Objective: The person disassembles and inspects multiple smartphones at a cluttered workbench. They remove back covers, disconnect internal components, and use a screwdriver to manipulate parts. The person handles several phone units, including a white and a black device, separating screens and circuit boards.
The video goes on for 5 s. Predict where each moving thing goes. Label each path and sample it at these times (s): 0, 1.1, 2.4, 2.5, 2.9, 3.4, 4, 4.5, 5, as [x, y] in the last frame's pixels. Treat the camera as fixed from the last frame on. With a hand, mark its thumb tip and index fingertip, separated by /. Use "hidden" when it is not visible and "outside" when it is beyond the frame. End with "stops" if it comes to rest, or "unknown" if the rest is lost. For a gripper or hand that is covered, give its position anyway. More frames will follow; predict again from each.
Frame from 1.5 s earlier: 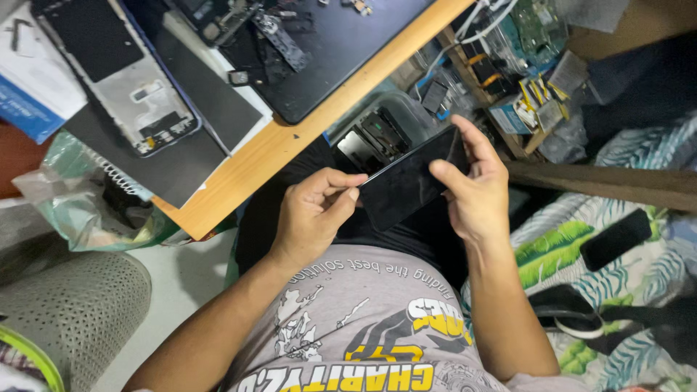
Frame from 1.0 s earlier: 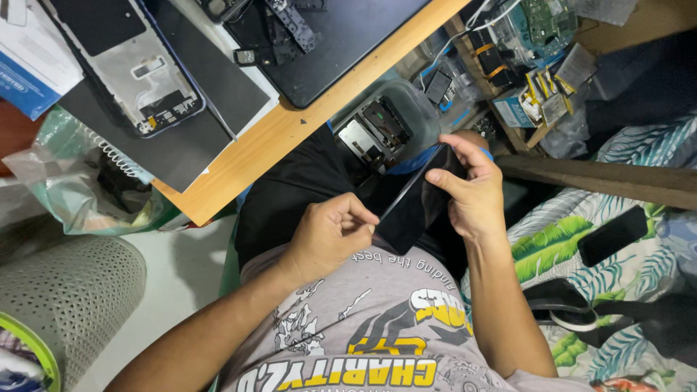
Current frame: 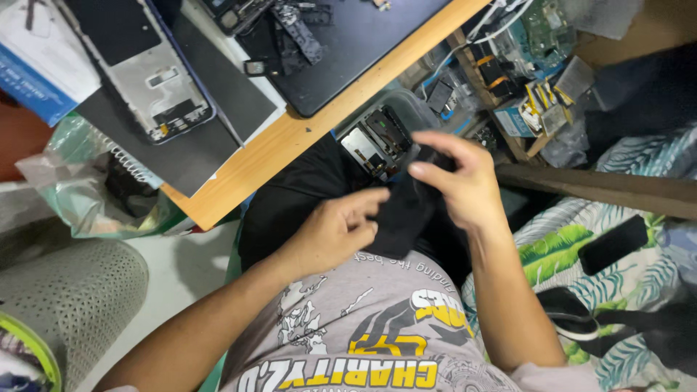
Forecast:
black phone screen panel: [412, 203] [379, 132] [382, 144] [384, 136] [385, 139] [414, 114] [422, 95] [393, 139] [374, 147]
left hand: [376, 229]/[383, 189] [386, 177]/[357, 95] [390, 172]/[380, 109] [393, 175]/[366, 95] [376, 182]/[373, 88] [405, 170]/[383, 69] [422, 156]/[373, 78] [385, 140]/[390, 101] [372, 149]/[372, 138]
right hand: [415, 173]/[418, 140] [436, 107]/[409, 92] [433, 103]/[409, 94] [438, 105]/[413, 94] [446, 131]/[428, 116] [439, 131]/[441, 141] [434, 119]/[438, 118] [435, 149]/[438, 130] [394, 151]/[403, 139]

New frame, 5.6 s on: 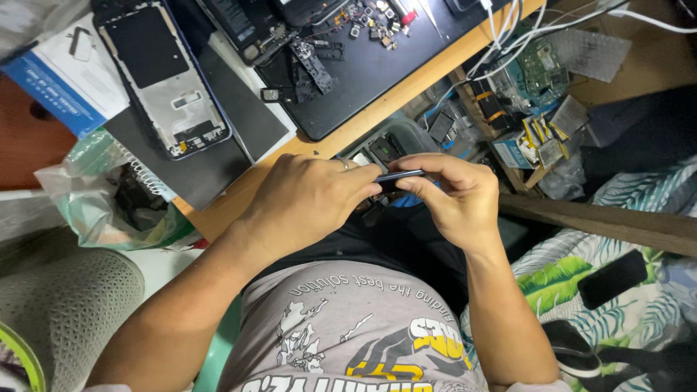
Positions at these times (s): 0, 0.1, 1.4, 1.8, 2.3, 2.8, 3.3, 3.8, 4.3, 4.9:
black phone screen panel: [392, 177] [391, 180] [385, 197] [368, 193] [355, 185] [361, 198] [366, 201] [366, 194] [369, 166] [378, 189]
left hand: [380, 193]/[374, 179] [376, 195]/[369, 181] [371, 206]/[371, 190] [355, 197]/[360, 183] [348, 186]/[348, 171] [323, 168]/[324, 160] [343, 175]/[334, 168] [349, 168]/[350, 161] [340, 168]/[337, 154] [233, 92]/[115, 50]
right hand: [403, 180]/[404, 167] [399, 179]/[402, 168] [387, 202]/[394, 183] [373, 196]/[378, 182] [369, 198]/[376, 172] [402, 169]/[385, 174] [391, 178]/[384, 171] [397, 156]/[390, 155] [406, 176]/[403, 166] [388, 169]/[381, 155]

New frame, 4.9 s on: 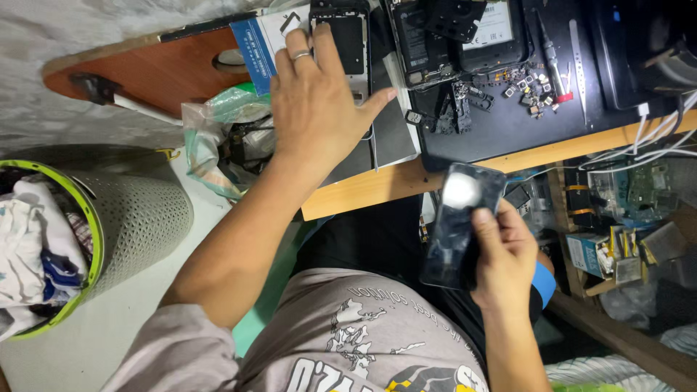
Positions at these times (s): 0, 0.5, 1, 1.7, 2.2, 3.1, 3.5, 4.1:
black phone screen panel: [462, 225] [442, 231] [409, 118] [355, 70] hidden hidden hidden hidden
blue-edged phone frame with silver plate: [344, 63] [343, 65] [301, 44] [321, 47] [394, 77] [450, 157] [440, 146] [337, 87]
black Tecno phone with exposed battery: hidden hidden [335, 58] [335, 58] [335, 58] [345, 60] [327, 58] [289, 75]
left hand: [384, 93]/[321, 25] [363, 87]/[311, 19] [308, 30]/[298, 18] [317, 47]/[319, 12] [410, 114]/[368, 43] [367, 83]/[310, 27] [340, 59]/[314, 43] [324, 89]/[306, 75]
right hand: [481, 212]/[478, 197] [451, 220]/[453, 196] [424, 125]/[431, 82] [353, 75]/[387, 37] [430, 76]/[433, 49] [461, 157]/[472, 136] [454, 145]/[458, 122] [345, 82]/[357, 50]

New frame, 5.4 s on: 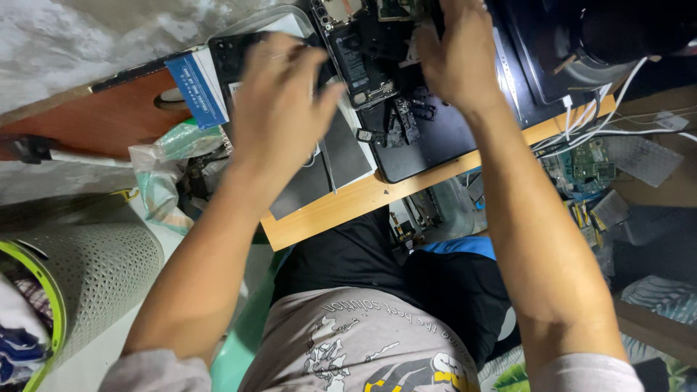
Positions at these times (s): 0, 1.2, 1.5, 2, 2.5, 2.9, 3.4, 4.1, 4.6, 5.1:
black plastic camera cover: [390, 41] [389, 31] [386, 34] [382, 39] [384, 43] [379, 43] [387, 39] [393, 64] [299, 81] [324, 164]
green circuit board: [401, 9] [433, 15] [426, 21] [434, 16] [454, 26] outside [437, 1] [453, 13] [431, 32] [409, 46]
phone chassis with white battery: [419, 41] [419, 41] [419, 41] [419, 41] [419, 41] [419, 41] [421, 37] [432, 49] [343, 47] [365, 132]
left hand: [338, 93]/[314, 54] [394, 62]/[364, 5] [392, 63]/[363, 20] [380, 65]/[361, 22] [378, 75]/[363, 32] [372, 79]/[362, 20] [401, 44]/[367, 13] [398, 19]/[387, 29] [279, 29]/[273, 46] [309, 114]/[315, 113]
right hand: [423, 28]/[429, 0] [430, 42]/[464, 7] [418, 55]/[451, 18] [426, 53]/[459, 17] [441, 59]/[474, 35] [419, 31]/outside [433, 33]/[462, 1] [443, 44]/[473, 17] [433, 68]/[460, 33] [417, 78]/[427, 42]

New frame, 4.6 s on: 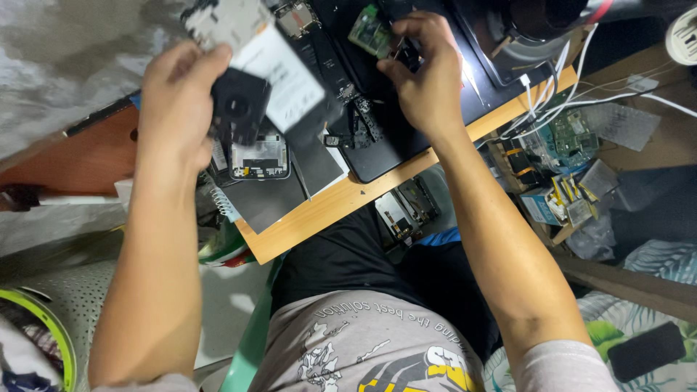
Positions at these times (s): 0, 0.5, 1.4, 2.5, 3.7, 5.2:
black plastic camera cover: [236, 106] [272, 181] [423, 224] [431, 218] [373, 203] [375, 193]
green circuit board: [374, 33] [356, 49] [364, 40] stops
phone chassis with white battery: [267, 68] [298, 146] [466, 219] [475, 222] [440, 235] [422, 232]
metal screwdriver with red cap: hidden [445, 66] [445, 66] [445, 66] [445, 66] [460, 63]
left hand: [221, 56]/[220, 73] [263, 132]/[270, 130] [430, 216]/[431, 199] [440, 212]/[442, 173] [411, 233]/[410, 182] [396, 216]/[405, 194]
right hand: [383, 67]/[399, 30] [369, 79]/[370, 43] [463, 231]/[467, 216] [475, 231]/[474, 215] [580, 300]/[586, 288] [461, 78]/[474, 77]

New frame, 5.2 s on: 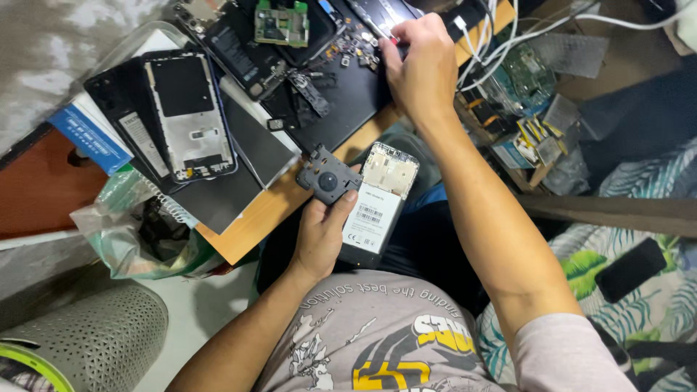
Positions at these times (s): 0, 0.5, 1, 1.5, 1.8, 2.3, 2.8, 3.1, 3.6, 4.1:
black plastic camera cover: [328, 177] [312, 151] [309, 143] [321, 148] [323, 149] [327, 154] [338, 193] stops
phone chassis with white battery: [377, 205] [363, 172] [359, 162] [364, 165] [366, 167] [364, 172] [364, 213] [365, 220] stops
metal screwdriver with red cap: [372, 24] [377, 2] [424, 95] [398, 158] [399, 161] [396, 165] [389, 201] stops
left hand: [352, 195]/[359, 171] [341, 164]/[352, 165] [341, 157]/[340, 133] [349, 161]/[349, 175] [351, 163]/[350, 179] [354, 170]/[348, 186] [355, 210]/[347, 224] [357, 213]/[350, 225] [343, 202]/[344, 223] [349, 204]/[347, 225]
right hand: [383, 39]/[395, 34] [381, 10]/[386, 14] [457, 89]/[452, 99] [403, 164]/[421, 159] [401, 168]/[418, 165] [391, 168]/[404, 162] [389, 213]/[399, 205] [392, 218]/[407, 212] [383, 213]/[387, 192] [388, 214]/[393, 198]

